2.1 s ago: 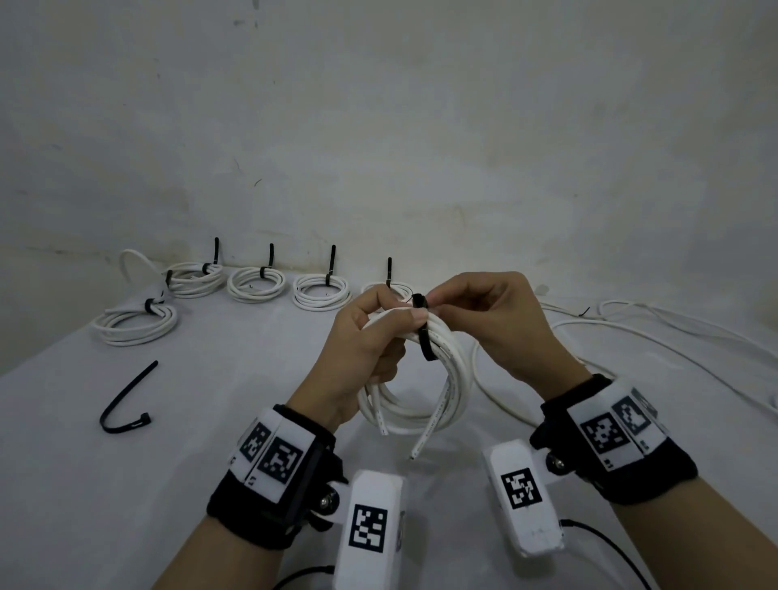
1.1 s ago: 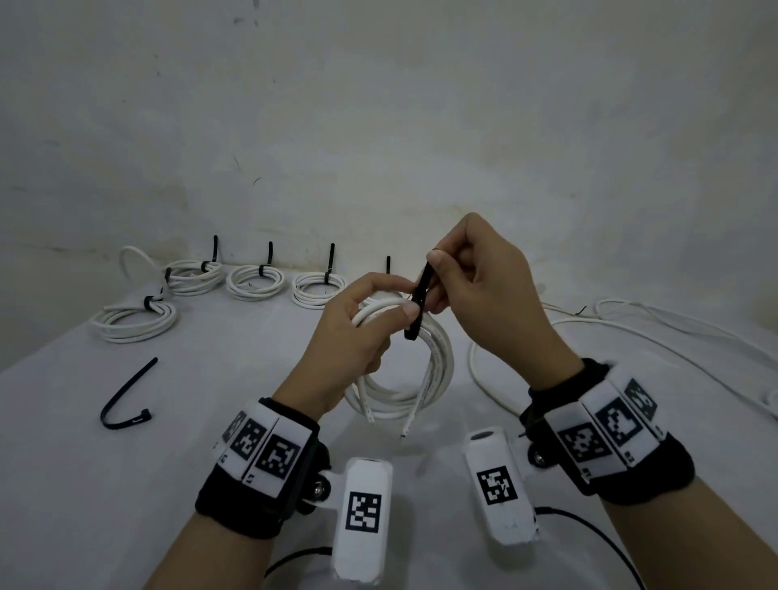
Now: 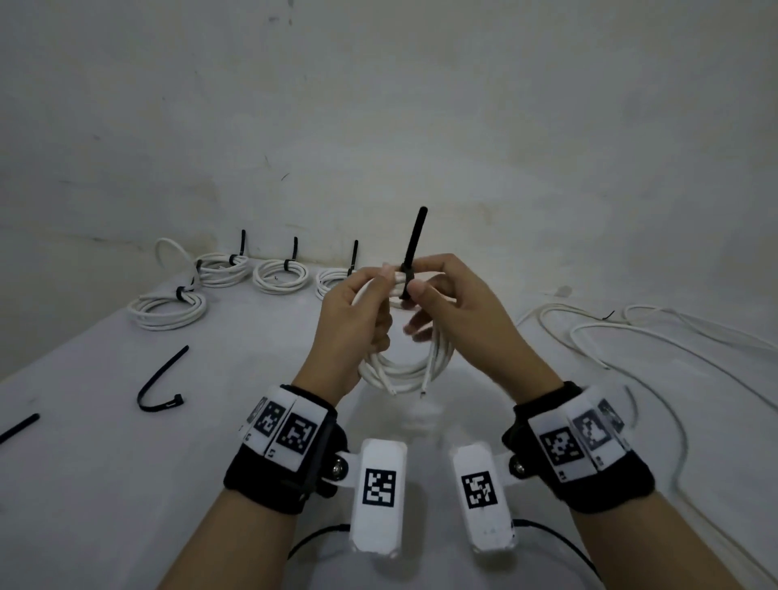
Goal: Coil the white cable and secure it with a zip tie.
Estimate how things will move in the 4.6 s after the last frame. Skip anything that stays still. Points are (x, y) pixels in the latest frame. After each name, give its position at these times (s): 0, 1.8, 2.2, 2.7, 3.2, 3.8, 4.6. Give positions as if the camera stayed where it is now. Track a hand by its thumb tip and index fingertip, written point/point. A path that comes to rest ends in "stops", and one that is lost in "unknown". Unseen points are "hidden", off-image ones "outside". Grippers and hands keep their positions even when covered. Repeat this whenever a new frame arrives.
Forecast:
white cable coil with black zip tie: (406, 335) (264, 323) stops
left hand: (385, 267)/(400, 284) (237, 274)/(236, 277) (148, 243)/(178, 233) (148, 264)/(163, 268) (123, 314)/(137, 299) (123, 302)/(126, 295) (143, 320)/(143, 307)
right hand: (408, 279)/(406, 272) (344, 340)/(334, 342) (246, 268)/(243, 274) (174, 273)/(168, 276) (181, 321)/(173, 312) (174, 302)/(164, 292) (169, 312)/(167, 307)

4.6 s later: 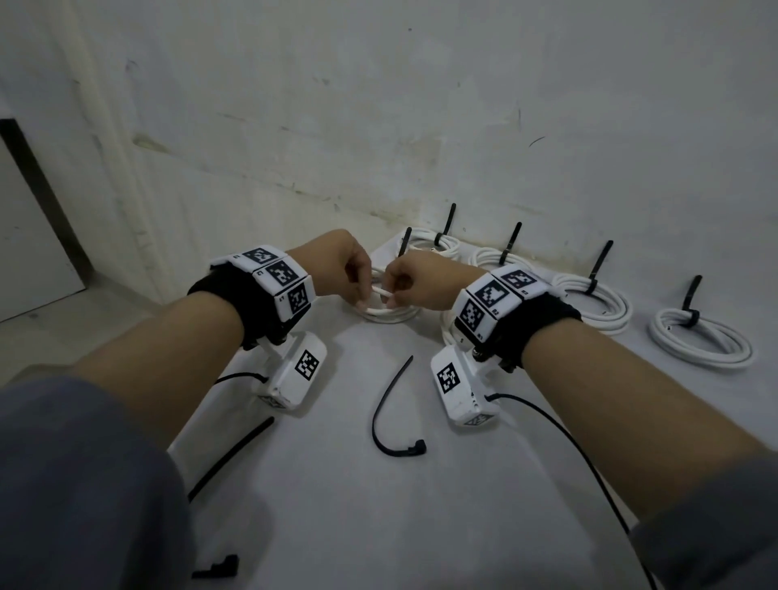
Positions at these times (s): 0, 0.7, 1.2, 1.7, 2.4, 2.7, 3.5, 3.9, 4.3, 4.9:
left hand: (360, 308)/(367, 295) (362, 307)/(364, 278) (357, 307)/(358, 293) (359, 308)/(363, 285) (428, 251)/(429, 259) (670, 308)/(664, 316) outside outside outside outside
right hand: (386, 302)/(383, 295) (395, 309)/(390, 293) (392, 307)/(392, 303) (401, 316)/(395, 293) (484, 290)/(477, 292) (760, 385)/(736, 388) outside outside outside outside

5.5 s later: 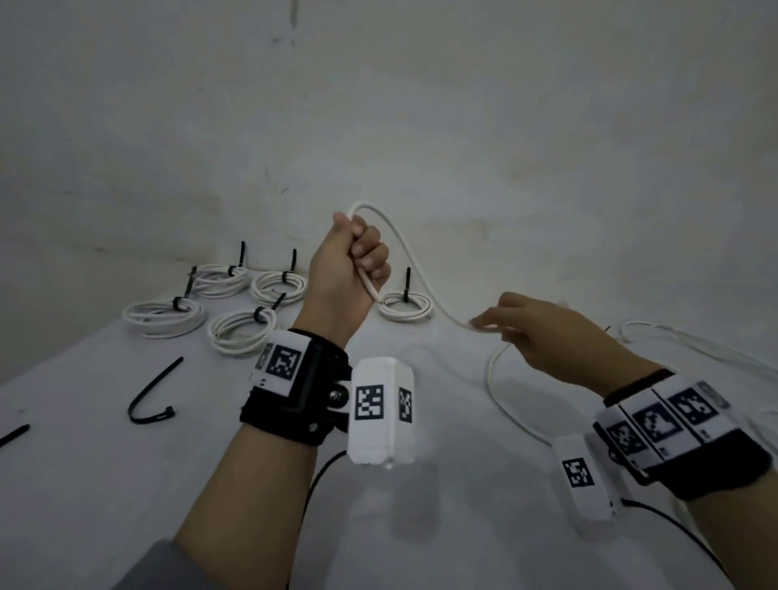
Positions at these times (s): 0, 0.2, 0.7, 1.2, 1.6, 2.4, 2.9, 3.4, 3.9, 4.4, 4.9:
long white cable: (425, 286) (425, 350) (474, 296) (461, 281) (413, 254) (448, 289) (484, 308) (494, 298) (444, 261) (405, 257) (485, 309)
left hand: (344, 212)/(358, 236) (389, 235)/(401, 263) (440, 252)/(451, 289) (421, 237)/(435, 267) (362, 223)/(374, 239) (406, 237)/(421, 260) (456, 264)/(458, 294) (443, 239)/(450, 286) (384, 220)/(397, 246) (348, 216)/(367, 240) (455, 257)/(466, 293)
right hand: (500, 330)/(467, 324) (472, 326)/(427, 337) (475, 267)/(463, 238) (510, 250)/(514, 266) (505, 311)/(479, 282) (459, 335)/(440, 339) (512, 259)/(510, 257) (496, 260)/(490, 252) (538, 269)/(528, 261) (485, 341)/(460, 336) (465, 310)/(489, 292)

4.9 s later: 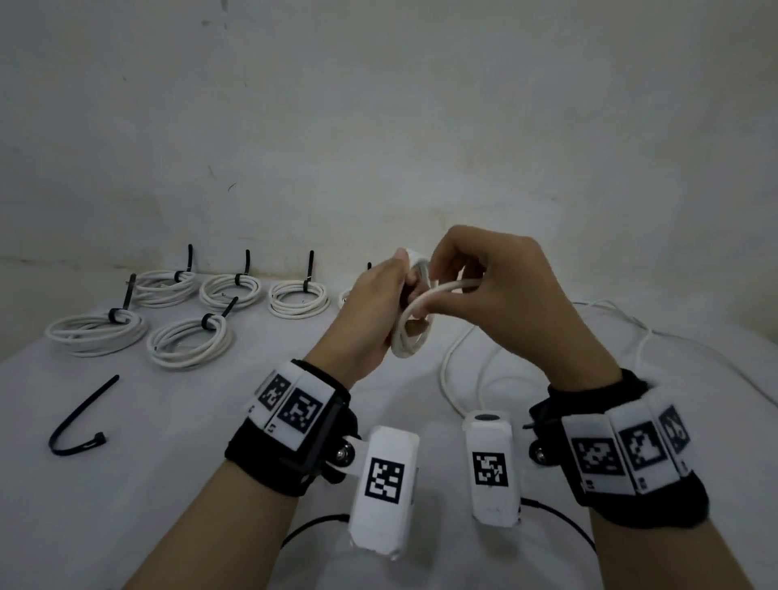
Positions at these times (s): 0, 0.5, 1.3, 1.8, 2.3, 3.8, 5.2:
long white cable: (413, 304) (431, 314) (427, 301) (360, 259) (333, 251) (444, 318) (360, 249)
left hand: (403, 249)/(415, 286) (415, 252)/(412, 289) (407, 234)/(393, 284) (315, 213)/(315, 245) (290, 211)/(300, 239) (411, 234)/(419, 291) (302, 209)/(323, 237)
right hand: (411, 304)/(434, 284) (435, 260)/(422, 248) (462, 247)/(446, 251) (478, 272)/(471, 266) (464, 303)/(422, 297) (445, 273)/(429, 252) (507, 279)/(511, 282)

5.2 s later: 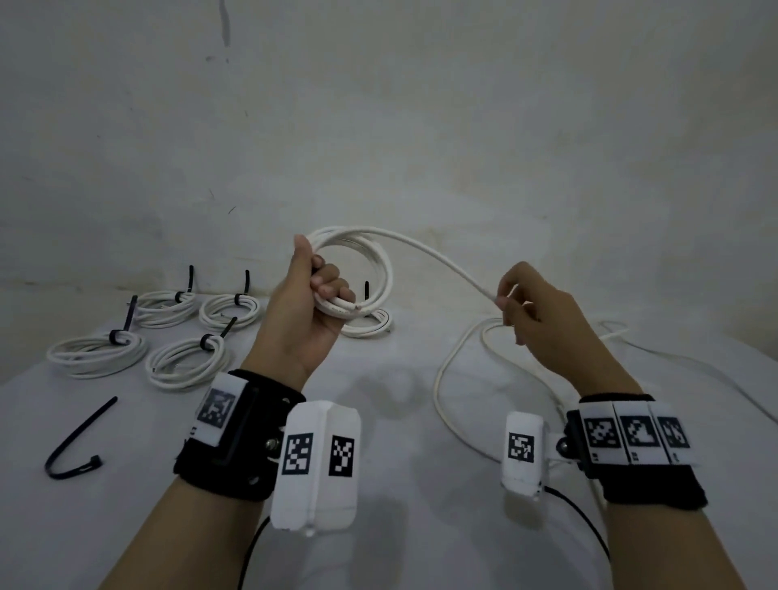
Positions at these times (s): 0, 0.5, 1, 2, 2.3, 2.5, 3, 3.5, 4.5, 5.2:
long white cable: (353, 273) (349, 270) (428, 329) (424, 326) (395, 294) (348, 270) (330, 268) (416, 323) (423, 335) (408, 314)
left hand: (296, 235)/(315, 262) (301, 229)/(330, 260) (405, 263)/(428, 318) (407, 253)/(409, 302) (354, 240)/(356, 277) (290, 225)/(303, 258) (281, 228)/(299, 260) (393, 261)/(405, 302) (415, 271)/(391, 308) (385, 245)/(369, 289)
right hand: (497, 300)/(501, 302) (428, 359)/(406, 351) (427, 285)/(436, 284) (433, 284)/(426, 271) (465, 274)/(461, 277) (490, 284)/(490, 280) (468, 341)/(425, 345) (406, 327)/(416, 319) (487, 273)/(498, 286) (444, 284)/(444, 278)

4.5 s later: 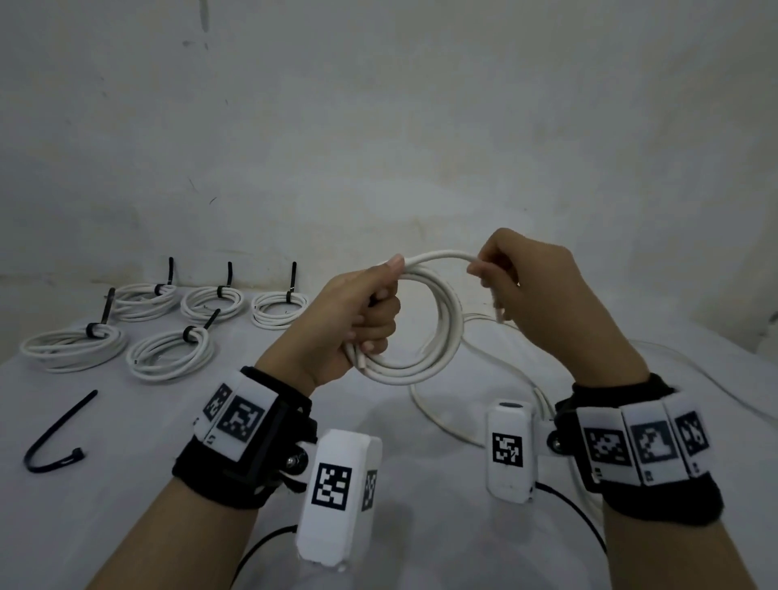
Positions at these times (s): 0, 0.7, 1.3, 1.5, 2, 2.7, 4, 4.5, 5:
long white cable: (408, 320) (395, 299) (402, 299) (386, 303) (325, 318) (230, 387) (369, 395) (373, 396) (374, 388)
black zip tie: hidden hidden hidden hidden outside outside (360, 399) (375, 364) (384, 313)
left hand: (401, 256)/(377, 293) (371, 231)/(356, 274) (383, 231)/(367, 275) (375, 231)/(357, 273) (296, 253)/(308, 305) outside (362, 386)/(358, 390) (373, 380)/(359, 382) (388, 333)/(375, 326)
right hand: (470, 259)/(481, 272) (428, 270)/(428, 263) (411, 257)/(409, 245) (403, 249)/(398, 286) (352, 230)/(350, 295) (245, 302)/(252, 360) (383, 337)/(393, 382) (386, 335)/(385, 369) (392, 326)/(378, 349)

